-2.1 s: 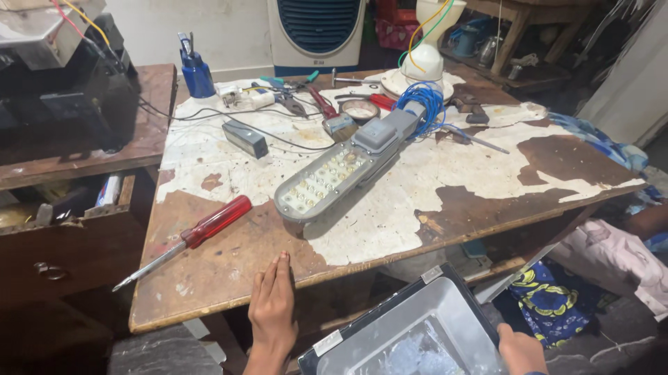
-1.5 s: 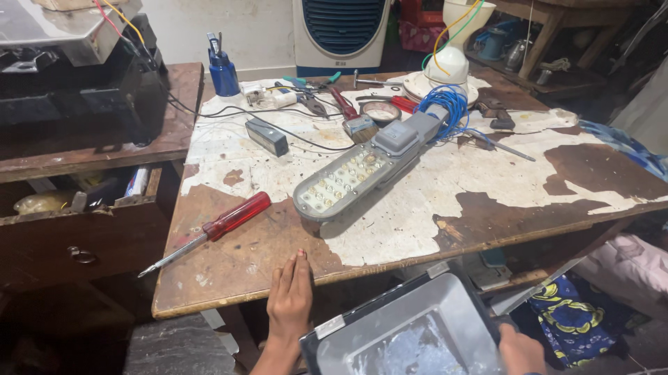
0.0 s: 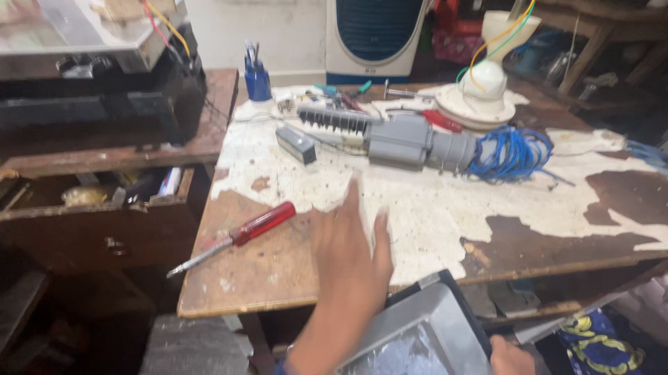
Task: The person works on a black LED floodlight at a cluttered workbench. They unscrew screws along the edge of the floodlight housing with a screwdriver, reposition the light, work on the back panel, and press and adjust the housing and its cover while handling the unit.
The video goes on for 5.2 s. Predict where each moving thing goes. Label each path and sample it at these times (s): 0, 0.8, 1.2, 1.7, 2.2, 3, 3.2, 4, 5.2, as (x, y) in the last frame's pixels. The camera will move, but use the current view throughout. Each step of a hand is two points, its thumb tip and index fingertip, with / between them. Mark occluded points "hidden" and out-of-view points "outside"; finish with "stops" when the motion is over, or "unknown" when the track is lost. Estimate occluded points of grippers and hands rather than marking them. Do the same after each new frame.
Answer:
black LED floodlight: (417, 344) (465, 358) (433, 292) (393, 200) (383, 182) (381, 170) (383, 172) (381, 172) (375, 159)
left hand: (379, 230)/(352, 194) (355, 359)/(349, 348) (361, 343)/(288, 274) (331, 173)/(303, 137) (325, 138)/(309, 120) (329, 210)/(297, 180) (351, 223)/(360, 190) (353, 225)/(356, 195) (350, 206)/(331, 172)
right hand: (488, 335)/(484, 325) (568, 319)/(561, 312) (554, 217)/(551, 216) (495, 162)/(481, 178) (480, 156)/(473, 168) (430, 178)/(440, 149) (419, 183)/(430, 156) (418, 185)/(423, 178) (396, 198)/(418, 162)

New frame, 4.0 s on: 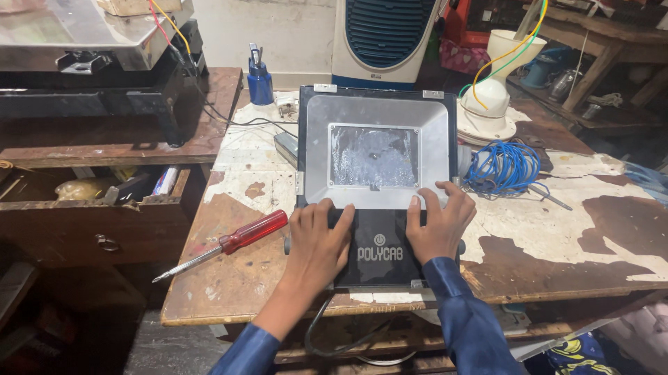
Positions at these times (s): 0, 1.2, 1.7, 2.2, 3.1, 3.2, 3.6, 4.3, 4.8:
black LED floodlight: (377, 190) (372, 175) stops
left hand: (346, 237)/(351, 208) (345, 218)/(328, 183) (319, 216)/(289, 183) (315, 227)/(284, 195) (310, 291)/(275, 249) (296, 291)/(256, 257) (194, 288)/(150, 316) (194, 285)/(159, 309) (184, 280)/(150, 298)
right hand: (414, 201)/(419, 194) (392, 211)/(416, 177) (404, 218)/(451, 181) (415, 218)/(447, 187) (482, 269)/(527, 257) (488, 270)/(565, 282) (507, 300)/(508, 276) (514, 317)/(516, 290) (502, 304)/(510, 297)

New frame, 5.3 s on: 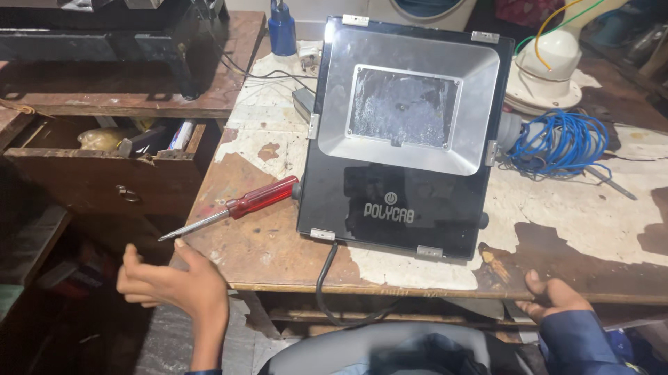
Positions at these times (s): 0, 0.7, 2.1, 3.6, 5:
black LED floodlight: (400, 141) (400, 141) (405, 138) (363, 125) (363, 125)
left hand: (184, 247)/(133, 250) (341, 241)/(338, 215) (321, 236)/(310, 218) (281, 226)/(264, 194) (400, 208)/(347, 142)
right hand: (531, 282)/(537, 276) (483, 235)/(487, 226) (425, 218)/(457, 196) (291, 233)/(294, 195) (293, 277)/(296, 230)

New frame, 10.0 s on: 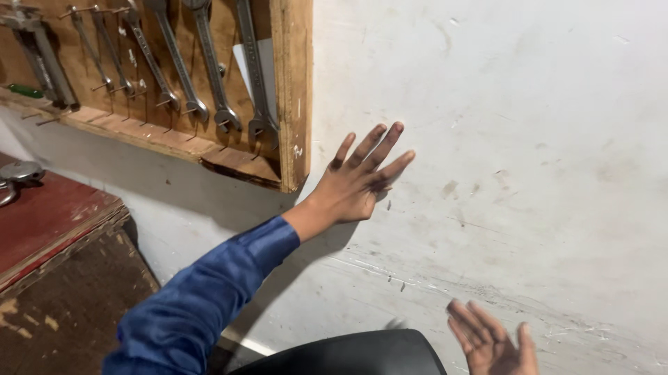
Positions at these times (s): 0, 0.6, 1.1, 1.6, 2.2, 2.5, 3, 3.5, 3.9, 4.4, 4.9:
green-handled screwdriver: (19, 90) (19, 90) (19, 90) (19, 90) (19, 90) (19, 90) (49, 103) outside outside (281, 131) (556, 188)
left hand: (380, 185)/(406, 152) (398, 192)/(413, 154) (361, 218)/(386, 179) (189, 151)/(182, 118) (82, 99)/(78, 84) (64, 98)/(51, 90) (61, 101)/(33, 81) (52, 104)/(29, 93) outside (267, 173)/(253, 131) (509, 220)/(517, 160)
right hand: (520, 324)/(470, 312) (536, 303)/(490, 278) (537, 230)/(491, 206) (439, 136)/(422, 129) (332, 139)/(366, 130) (331, 141)/(364, 132) (332, 151)/(365, 131) (329, 158)/(358, 143) (323, 153)/(352, 131) (362, 156)/(348, 134) (634, 286)/(580, 231)

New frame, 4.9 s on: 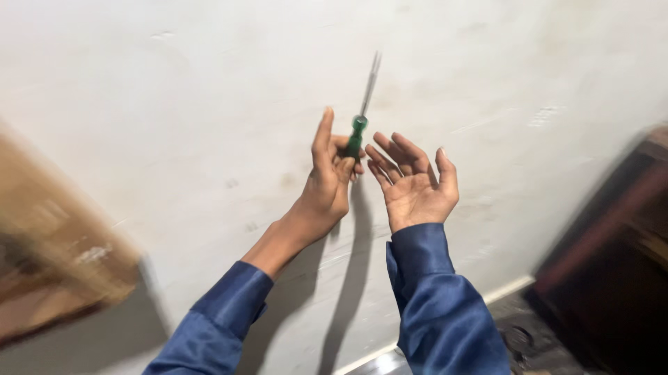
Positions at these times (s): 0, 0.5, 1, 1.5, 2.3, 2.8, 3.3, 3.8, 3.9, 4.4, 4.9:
green-handled screwdriver: (361, 118) (421, 115) outside outside hidden hidden hidden hidden hidden hidden hidden
left hand: (349, 160)/(324, 111) (387, 156)/(400, 153) (491, 156)/(508, 126) outside unknown
right hand: (440, 155)/(395, 137) outside outside unknown

